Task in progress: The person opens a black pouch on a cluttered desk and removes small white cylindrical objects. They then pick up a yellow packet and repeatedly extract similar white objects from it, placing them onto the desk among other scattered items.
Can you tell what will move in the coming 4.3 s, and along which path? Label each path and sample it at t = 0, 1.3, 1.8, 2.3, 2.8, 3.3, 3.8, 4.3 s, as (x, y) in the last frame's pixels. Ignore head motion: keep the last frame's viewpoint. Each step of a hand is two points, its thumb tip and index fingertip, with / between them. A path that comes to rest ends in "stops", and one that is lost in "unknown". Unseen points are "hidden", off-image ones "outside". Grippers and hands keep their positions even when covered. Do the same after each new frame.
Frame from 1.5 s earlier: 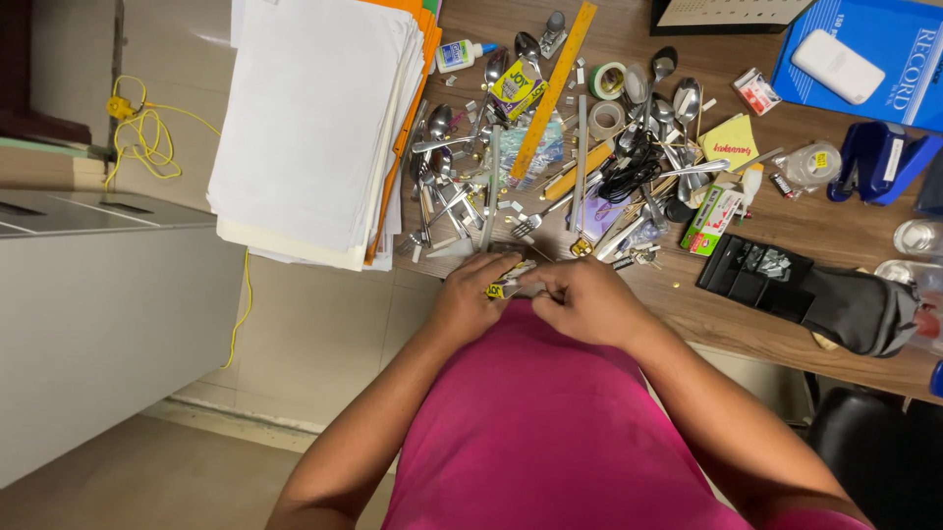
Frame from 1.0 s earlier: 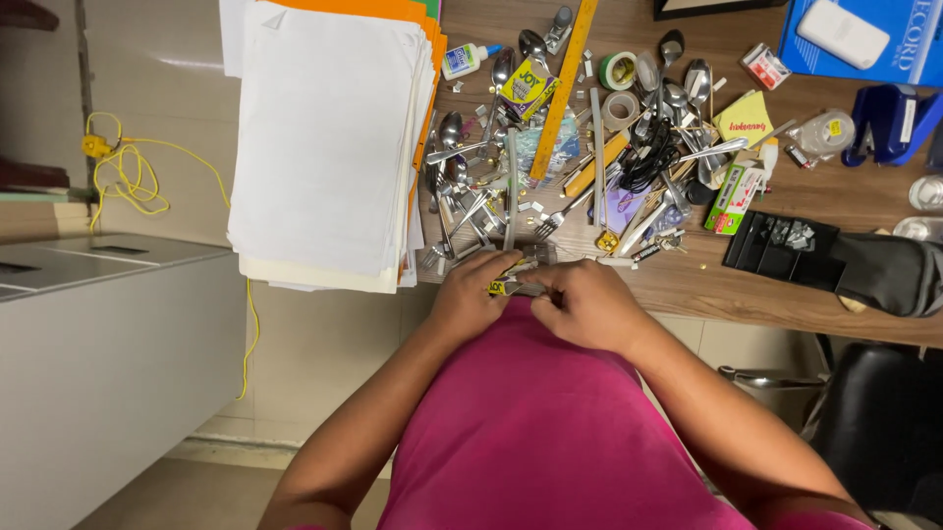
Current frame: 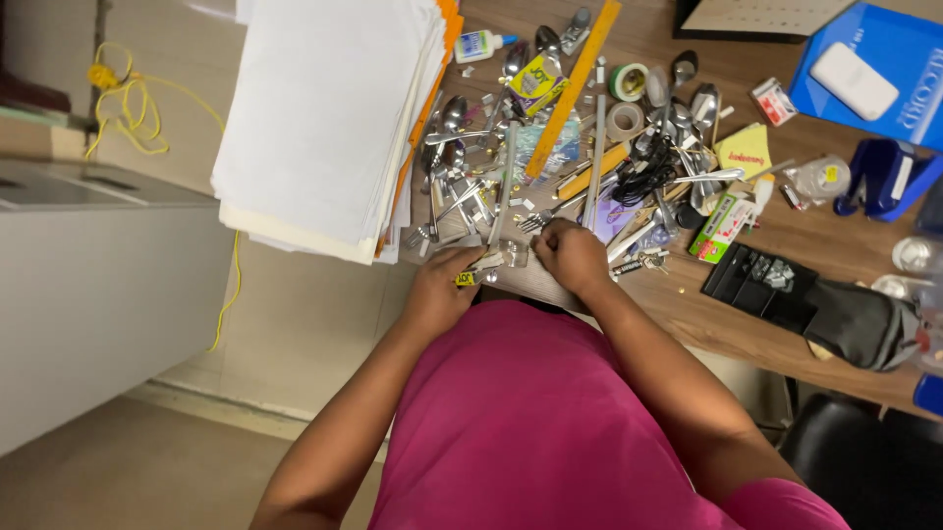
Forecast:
small yellow chalk box: (470, 275) (471, 281) (460, 270) (487, 274) (497, 286) (451, 287) (468, 284) (470, 279)
white chalk stick: hidden (530, 244) (515, 262) (508, 272) hidden hidden hidden hidden
white chalk stick: hidden (457, 243) (457, 243) (457, 243) (457, 243) (457, 243) (479, 239) (499, 262)
left hand: (476, 281)/(483, 246) (488, 289)/(490, 257) (475, 280)/(482, 247) (505, 278)/(511, 256) (509, 293)/(508, 268) (461, 291)/(455, 268) (475, 291)/(473, 270) (485, 288)/(485, 255)
right hand: (537, 243)/(547, 242) (521, 244)/(523, 228) (540, 269)/(534, 247) (511, 281)/(513, 269) (547, 289)/(535, 273) (491, 236)/(495, 219) (508, 241)/(515, 227) (515, 271)/(508, 256)

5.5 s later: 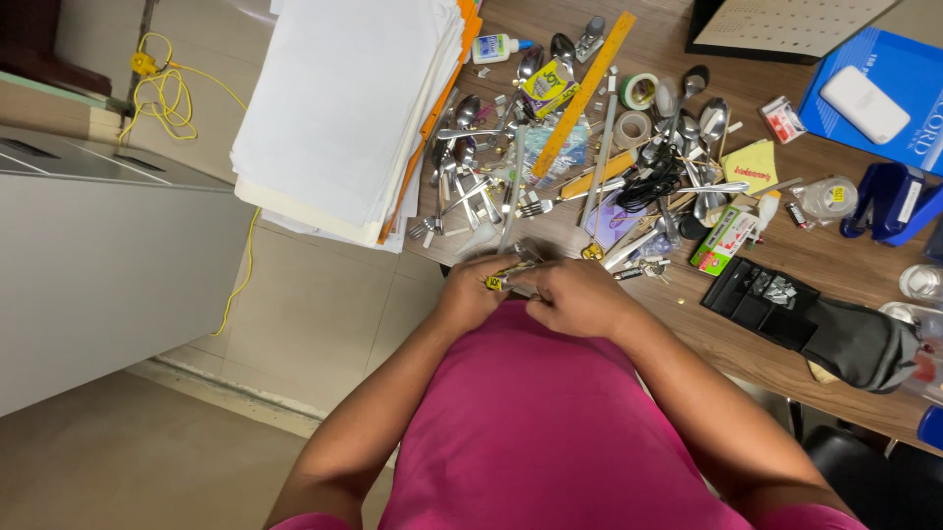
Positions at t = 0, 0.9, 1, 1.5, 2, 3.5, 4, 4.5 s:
small yellow chalk box: (501, 278) (443, 276) (437, 279) (442, 283) (479, 281) (500, 280) (497, 284) (488, 271)
white chalk stick: hidden hidden hidden (482, 235) (515, 270) hidden hidden hidden
left hand: (509, 284)/(516, 256) (456, 284)/(455, 258) (450, 285)/(450, 260) (454, 292)/(456, 262) (490, 293)/(493, 261) (500, 281)/(510, 257) (499, 288)/(512, 260) (503, 280)/(504, 251)
right hand: (534, 308)/(511, 286) (493, 243)/(479, 240) (494, 229)/(488, 219) (480, 248)/(481, 233) (527, 274)/(512, 267) (512, 289)/(521, 290) (510, 287)/(515, 279) (542, 259)/(515, 244)

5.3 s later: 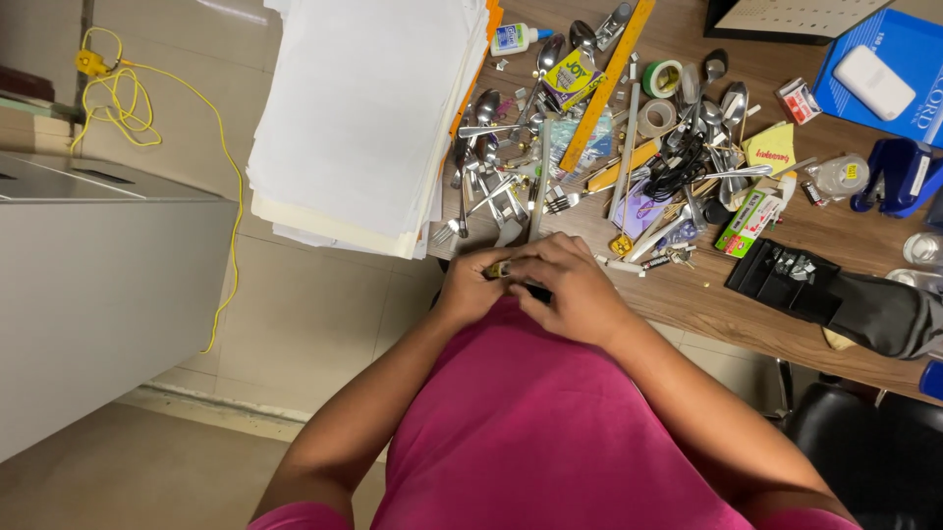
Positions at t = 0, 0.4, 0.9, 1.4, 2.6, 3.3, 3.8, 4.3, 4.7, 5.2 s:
small yellow chalk box: (498, 269) (474, 282) (457, 279) (461, 274) (571, 247) (649, 266) (700, 244) (853, 254) (889, 255) (868, 252)
left hand: (516, 275)/(522, 254) (486, 291)/(484, 271) (464, 288)/(463, 268) (465, 283)/(465, 268) (581, 258)/(589, 247) (663, 275)/(659, 257) (712, 254)/(708, 234) (833, 265)/(854, 249) (866, 262)/(883, 248) (846, 257)/(860, 242)
right hand: (518, 292)/(512, 270) (560, 248)/(556, 234) (473, 203)/(484, 202) (477, 202)/(494, 204) (625, 267)/(635, 241) (691, 275)/(686, 257) (711, 322)/(705, 304) (912, 397)/(920, 391) outside (919, 385)/(917, 374)

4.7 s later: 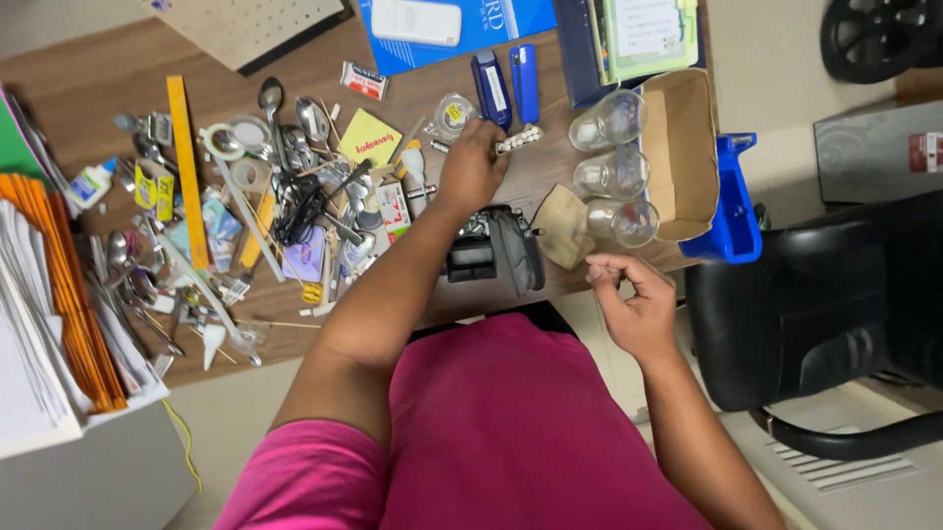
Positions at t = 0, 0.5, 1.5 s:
small yellow chalk box: (513, 141) (499, 151) (455, 195)
left hand: (505, 160)/(501, 141) (489, 167)/(483, 150) (456, 212)/(447, 195)
right hand: (597, 269)/(595, 258) (565, 257)/(558, 248) (570, 246)/(565, 237)

